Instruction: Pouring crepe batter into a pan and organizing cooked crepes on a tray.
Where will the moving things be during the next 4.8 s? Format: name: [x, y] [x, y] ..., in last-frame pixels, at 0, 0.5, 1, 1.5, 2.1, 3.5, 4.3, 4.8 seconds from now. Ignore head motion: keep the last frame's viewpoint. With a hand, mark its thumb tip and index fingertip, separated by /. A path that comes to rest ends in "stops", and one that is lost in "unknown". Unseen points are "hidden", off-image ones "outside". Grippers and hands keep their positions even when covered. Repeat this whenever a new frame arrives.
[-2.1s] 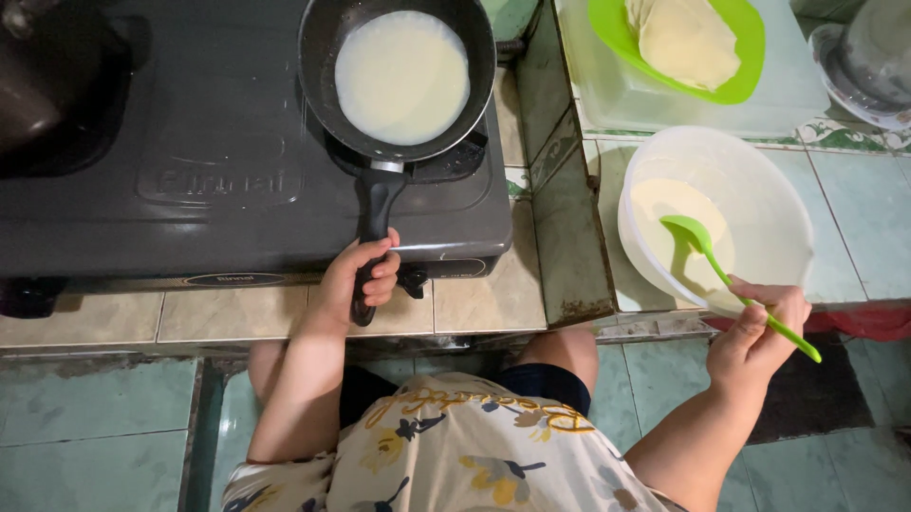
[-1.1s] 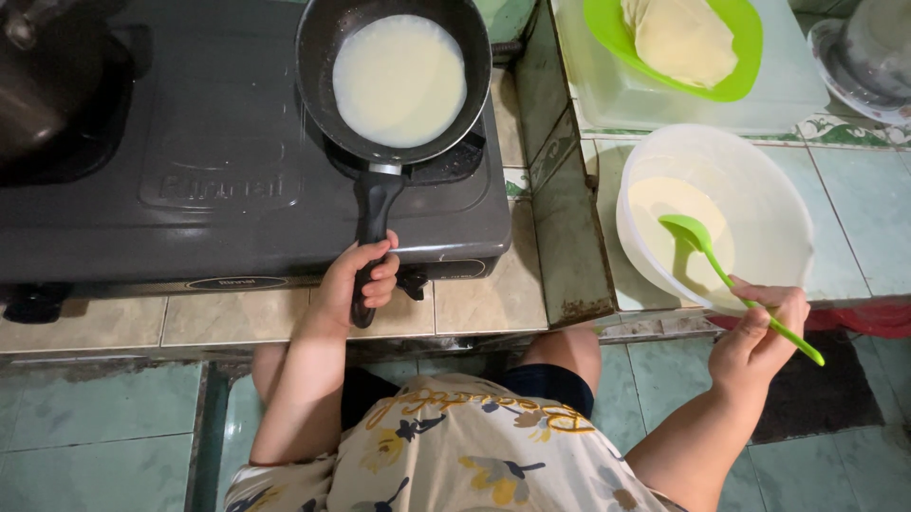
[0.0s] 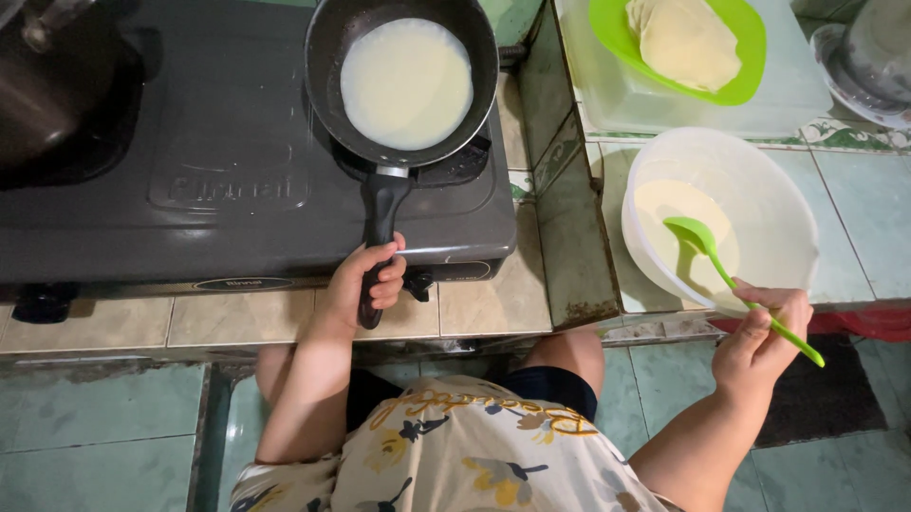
left hand: [388, 246]/[396, 247] [388, 246]/[395, 247] [390, 246]/[398, 246] [393, 245]/[399, 246] [391, 242]/[397, 244] [390, 208]/[405, 207] stops

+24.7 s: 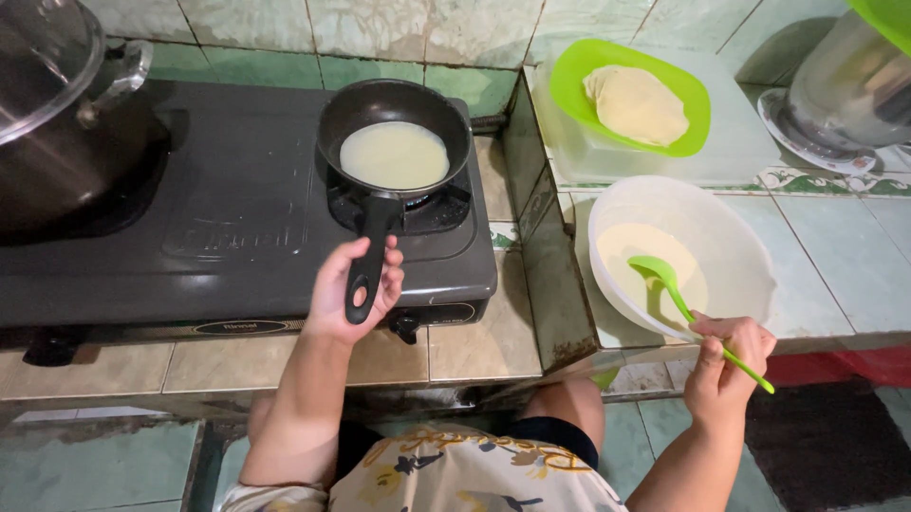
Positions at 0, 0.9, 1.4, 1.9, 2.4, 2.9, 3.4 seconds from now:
black frying pan: [393, 139] [385, 124] [383, 131] [384, 120] [397, 126] stops
left hand: [362, 239]/[389, 240] [371, 271]/[371, 278] [374, 275]/[376, 278] [372, 229]/[374, 241] [381, 232]/[382, 242] stops

